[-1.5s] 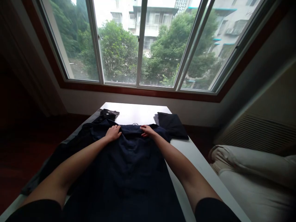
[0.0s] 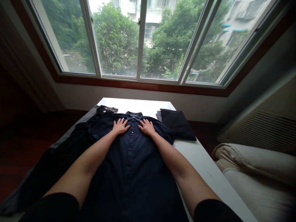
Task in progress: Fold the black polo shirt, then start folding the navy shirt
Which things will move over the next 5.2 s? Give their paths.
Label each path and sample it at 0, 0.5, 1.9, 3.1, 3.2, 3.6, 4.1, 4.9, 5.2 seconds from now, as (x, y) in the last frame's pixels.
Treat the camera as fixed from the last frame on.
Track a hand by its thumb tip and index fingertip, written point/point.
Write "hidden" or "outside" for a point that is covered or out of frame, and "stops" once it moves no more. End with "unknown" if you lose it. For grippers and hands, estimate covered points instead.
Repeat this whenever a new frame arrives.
navy button-up shirt: (130, 152) (134, 147) (130, 157) (131, 158) (131, 158) (130, 160) (131, 158) (132, 154) (133, 155)
right hand: (138, 126)/(140, 121) (140, 121)/(141, 117) (167, 128)/(170, 124) (168, 118)/(169, 118) (170, 116)/(171, 116) (165, 113)/(166, 113) (148, 120)/(148, 122) (146, 126)/(149, 121) (146, 128)/(148, 123)

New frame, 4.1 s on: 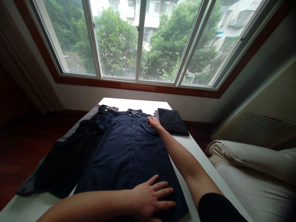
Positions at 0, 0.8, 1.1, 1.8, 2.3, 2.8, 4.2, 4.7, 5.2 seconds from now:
left hand: outside/(178, 205) (164, 214)/(176, 203) (165, 213)/(176, 203) (167, 218)/(179, 206) (169, 221)/(181, 207) (119, 129)/(120, 125) (127, 124)/(124, 120) (125, 125)/(120, 120) (125, 124)/(120, 119)
right hand: (147, 116)/(147, 119) (145, 123)/(148, 119) (145, 124)/(147, 121) (147, 125)/(149, 121) (146, 124)/(149, 121) (145, 126)/(145, 123) stops

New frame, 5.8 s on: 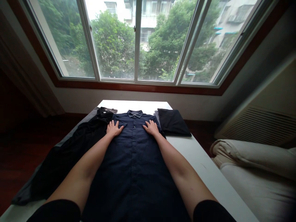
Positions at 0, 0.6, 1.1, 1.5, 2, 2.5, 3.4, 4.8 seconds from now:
left hand: (124, 126)/(117, 122) (122, 127)/(119, 124) (121, 130)/(117, 125) (121, 130)/(116, 125) (121, 124)/(117, 120) (121, 121)/(118, 119) (125, 142)/(127, 136) (183, 219)/(179, 204)
right hand: (144, 125)/(147, 122) (151, 132)/(150, 129) (151, 135)/(151, 131) (150, 135)/(151, 132) (147, 126)/(149, 122) (145, 124)/(149, 120) (152, 131)/(151, 129) (151, 121)/(152, 115)

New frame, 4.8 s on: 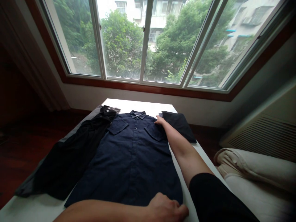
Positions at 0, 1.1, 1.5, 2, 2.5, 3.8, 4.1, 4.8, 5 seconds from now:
navy button-up shirt: (133, 151) (128, 151) (125, 152) (126, 152) (135, 151) (136, 149) (139, 148) (146, 149) (147, 149)
left hand: outside/(180, 215) (140, 219)/outside outside outside/(164, 215) outside/(183, 218) (126, 121)/(126, 119) unknown
right hand: (154, 123)/(156, 117) (142, 114)/(142, 113) (138, 116)/(137, 115) (135, 123)/(137, 119) (143, 122)/(146, 119) (97, 199)/(107, 194) (117, 201)/(113, 191) (138, 217)/(130, 214) (141, 210)/(134, 207)

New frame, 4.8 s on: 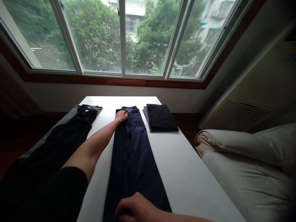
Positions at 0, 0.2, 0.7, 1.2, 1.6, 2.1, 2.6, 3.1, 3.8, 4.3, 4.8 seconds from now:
left hand: (126, 114)/(127, 115) (126, 113)/(126, 114) (126, 115)/(125, 113) (129, 121)/(127, 115) (131, 129)/(130, 122) (132, 129)/(131, 121) (133, 134)/(136, 127) (135, 137)/(138, 129) (134, 149)/(135, 138) (133, 175)/(136, 159) (132, 173)/(135, 158)
right hand: outside (123, 216)/(116, 214) (128, 211)/(125, 203) outside (110, 221)/(108, 204) outside outside (128, 183)/(126, 165) outside/(124, 207) outside/(133, 190) outside/(131, 189)

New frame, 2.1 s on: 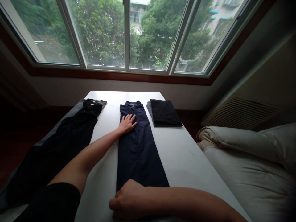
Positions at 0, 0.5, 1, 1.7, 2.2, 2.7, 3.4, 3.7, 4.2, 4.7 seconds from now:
left hand: (137, 123)/(136, 116) (139, 127)/(141, 120) (140, 131)/(143, 123) (140, 141)/(140, 131) (140, 163)/(142, 149) (138, 162)/(141, 149) (127, 147)/(132, 144) (126, 148)/(126, 139) (124, 150)/(126, 141) (117, 144)/(121, 139)
right hand: (113, 221)/(118, 212) (124, 216)/(127, 207) (135, 170)/(133, 155) (142, 205)/(133, 189) (145, 206)/(140, 176) (142, 205)/(138, 175) outside/(128, 212) outside outside outside/(105, 215)

